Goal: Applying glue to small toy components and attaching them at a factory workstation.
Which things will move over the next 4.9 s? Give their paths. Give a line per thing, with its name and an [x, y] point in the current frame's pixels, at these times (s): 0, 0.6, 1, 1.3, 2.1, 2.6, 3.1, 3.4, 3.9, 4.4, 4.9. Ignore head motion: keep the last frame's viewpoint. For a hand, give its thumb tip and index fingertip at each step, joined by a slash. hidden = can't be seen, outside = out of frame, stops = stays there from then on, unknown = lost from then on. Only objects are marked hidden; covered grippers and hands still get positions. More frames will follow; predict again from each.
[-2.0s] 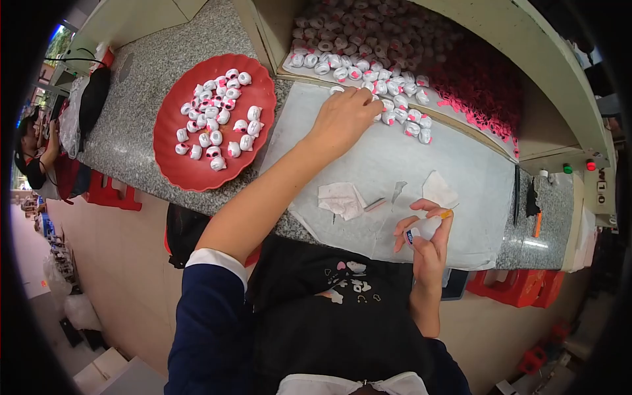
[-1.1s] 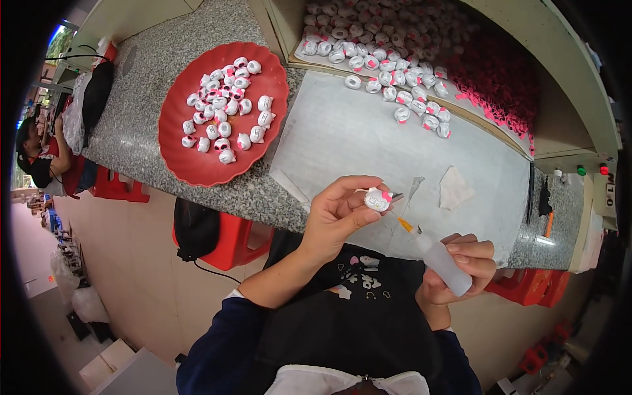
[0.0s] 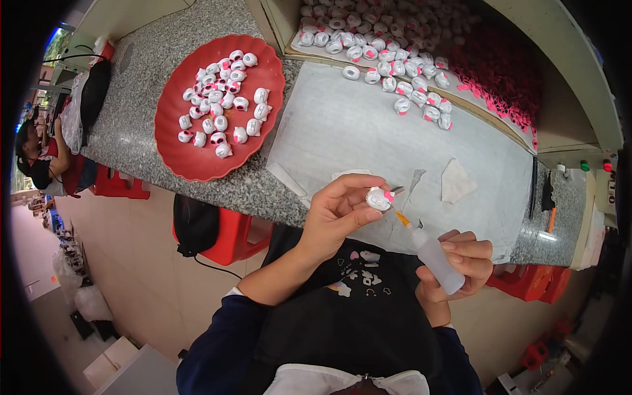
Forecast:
glue bottle with orange nozzle: [437, 262] [435, 262] [437, 260] [465, 212] [499, 133] [429, 210] [427, 216] [413, 222] [419, 219] [413, 214] [413, 213]
white toy cat head with pink bow: [379, 198] [383, 205] [382, 200] [349, 179] [359, 174] [376, 193] [377, 201] [380, 208] [385, 207] [380, 202] [377, 202]
left hand: [379, 215]/[378, 181] [383, 221]/[387, 191] [381, 217]/[387, 189] [354, 194]/[349, 161] [358, 193]/[355, 160] [370, 206]/[374, 184] [375, 217]/[377, 191] [372, 220]/[381, 197] [374, 221]/[384, 195] [371, 215]/[379, 192] [366, 210]/[372, 191]
right hand: [410, 276]/[452, 259] [408, 277]/[451, 261] [409, 273]/[450, 256] [454, 218]/[476, 201] [481, 120]/[487, 117] [396, 214]/[404, 209] [392, 212]/[406, 202] [375, 224]/[385, 193] [383, 218]/[387, 195] [382, 214]/[386, 192] [383, 213]/[381, 193]

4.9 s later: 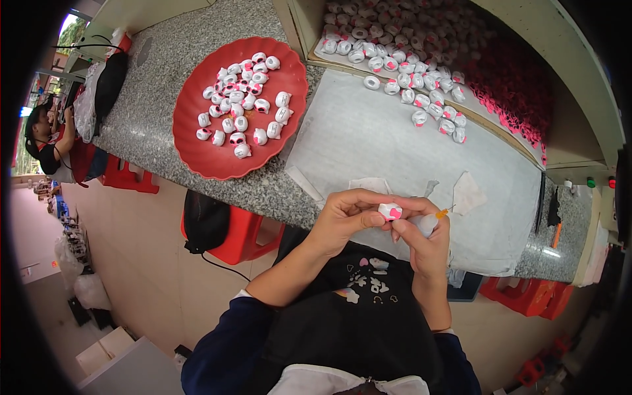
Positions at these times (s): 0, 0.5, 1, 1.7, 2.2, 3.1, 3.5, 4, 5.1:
glue bottle with orange nozzle: [426, 223] [427, 227] [451, 229] [465, 235] [467, 233] [465, 255] [452, 267] [450, 271] [449, 271]
white toy cat head with pink bow: [390, 211] [395, 214] [336, 169] [258, 115] stops
white toy cat head with pink bow: hidden hidden hidden hidden [437, 131] [396, 194] [402, 203] hidden [399, 205]
left hand: [381, 218]/[387, 200] [385, 228]/[394, 203] [304, 127]/[307, 92] [436, 152]/[445, 141] [441, 143]/[444, 130] [393, 208]/[401, 182] [396, 216]/[400, 186] unknown
right hand: [396, 222]/[395, 202] [397, 224]/[400, 203] [441, 236]/[460, 199] [462, 244]/[467, 219] [465, 242]/[471, 212] [454, 271]/[486, 253] [423, 281]/[472, 264] [426, 288]/[467, 270] [426, 281]/[467, 272]

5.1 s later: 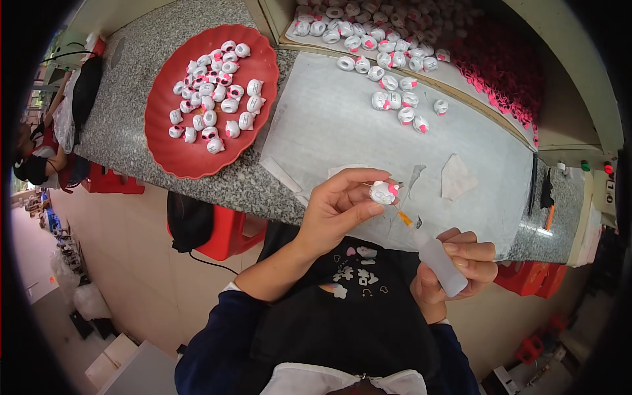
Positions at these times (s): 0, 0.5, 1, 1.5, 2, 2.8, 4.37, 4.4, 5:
glue bottle with orange nozzle: [440, 265] [437, 261] [444, 257] [491, 100] [495, 102] [442, 221] [425, 215] [425, 214] [428, 219]
white toy cat head with pink bow: [383, 193] [387, 197] [389, 191] [349, 165] [354, 168] [382, 192] [389, 206] [390, 206] [390, 215]
left hand: [380, 208]/[383, 174] [384, 212]/[390, 182] [384, 212]/[393, 181] [345, 181]/[345, 144] [355, 186]/[354, 150] [374, 204]/[378, 176] [379, 217]/[388, 194] [379, 217]/[388, 193] [387, 225]/[396, 202]
right hand: [415, 277]/[459, 265] [410, 275]/[456, 262] [422, 270]/[461, 257] [473, 97]/[478, 85] [475, 91]/[476, 77] [402, 220]/[415, 213] [390, 218]/[396, 191] [390, 217]/[396, 191] [397, 224]/[404, 201]

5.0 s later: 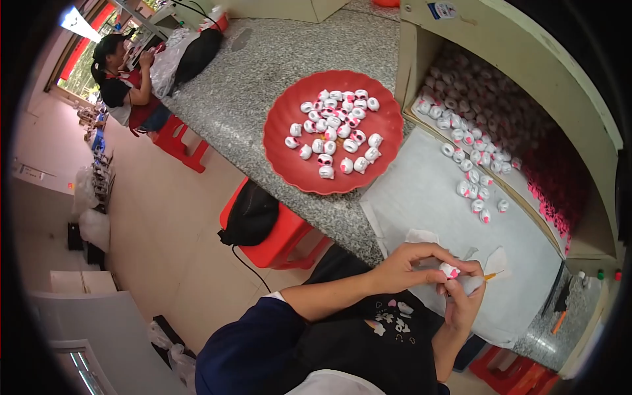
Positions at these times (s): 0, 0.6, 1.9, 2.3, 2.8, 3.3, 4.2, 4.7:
glue bottle with orange nozzle: [470, 284] [457, 277] [519, 292] [477, 315] [472, 312] [472, 313] [468, 312] [468, 310]
white toy cat head with pink bow: [449, 271] [381, 214] [301, 153] stops
white toy cat head with pink bow: [503, 205] [503, 205] [452, 249] [444, 254] stops
left hand: [441, 280]/[453, 265] [387, 217]/[392, 206] [444, 258]/[455, 237] [438, 267]/[445, 240] [438, 269]/[446, 243] [436, 269]/[443, 241] [437, 272]/[447, 245] [435, 269]/[447, 247]
right hand: [447, 283]/[457, 267] [436, 269]/[454, 243] [518, 299]/[529, 288] [460, 325]/[490, 315] [452, 322]/[485, 313] [450, 321]/[483, 315] [445, 319]/[480, 313] [445, 317]/[478, 311]

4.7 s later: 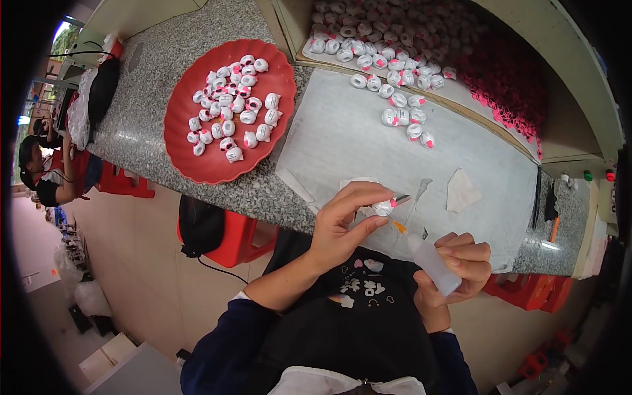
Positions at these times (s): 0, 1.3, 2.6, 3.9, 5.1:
glue bottle with orange nozzle: [433, 265] [500, 96] [445, 227] [431, 233] [435, 229]
white toy cat head with pink bow: [383, 206] [354, 182] [391, 204] [397, 224] [400, 220]
left hand: [383, 222]/[388, 194] [357, 199]/[351, 165] [386, 216]/[393, 195] [387, 235]/[397, 218] [390, 235]/[401, 215]
right hand: [406, 280]/[448, 262] [482, 93]/[482, 92] [409, 224]/[418, 217] [396, 234]/[402, 210] [406, 231]/[405, 208]

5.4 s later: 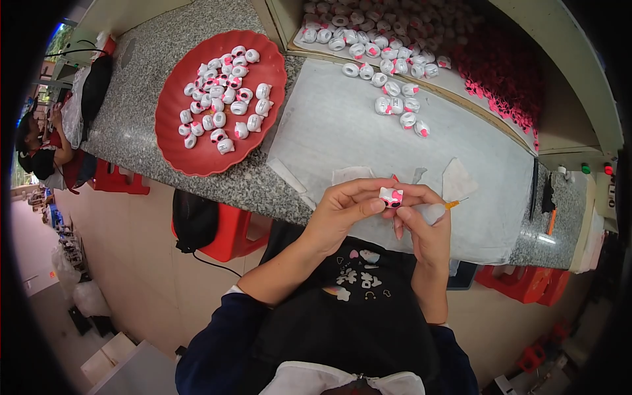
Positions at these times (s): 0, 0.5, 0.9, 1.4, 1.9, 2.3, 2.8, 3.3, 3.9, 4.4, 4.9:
glue bottle with orange nozzle: [431, 212] [429, 218] [427, 212] [457, 212] [479, 236] [442, 266] [433, 267] [438, 271] [437, 270] [436, 271] [434, 263]
white toy cat head with pink bow: [422, 128] [422, 128] [422, 128] [414, 144] [368, 192] [376, 197] [379, 201] stops
left hand: [381, 204]/[390, 182] [375, 201]/[381, 178] [325, 81]/[330, 51] [411, 156]/[417, 138] [370, 206]/[376, 178] [378, 214]/[378, 180] [381, 218]/[382, 183] [381, 220]/[382, 186] [383, 222]/[384, 188] [383, 222]/[388, 195] [381, 215]/[389, 193]
right hand: [398, 209]/[397, 189] [403, 212]/[407, 185] [408, 209]/[410, 183] [453, 221]/[459, 198] [478, 249]/[496, 221] [414, 279]/[455, 259] [405, 283]/[448, 265] [413, 280]/[453, 265] [410, 282]/[448, 266] [412, 277]/[450, 266] [400, 273]/[448, 264]

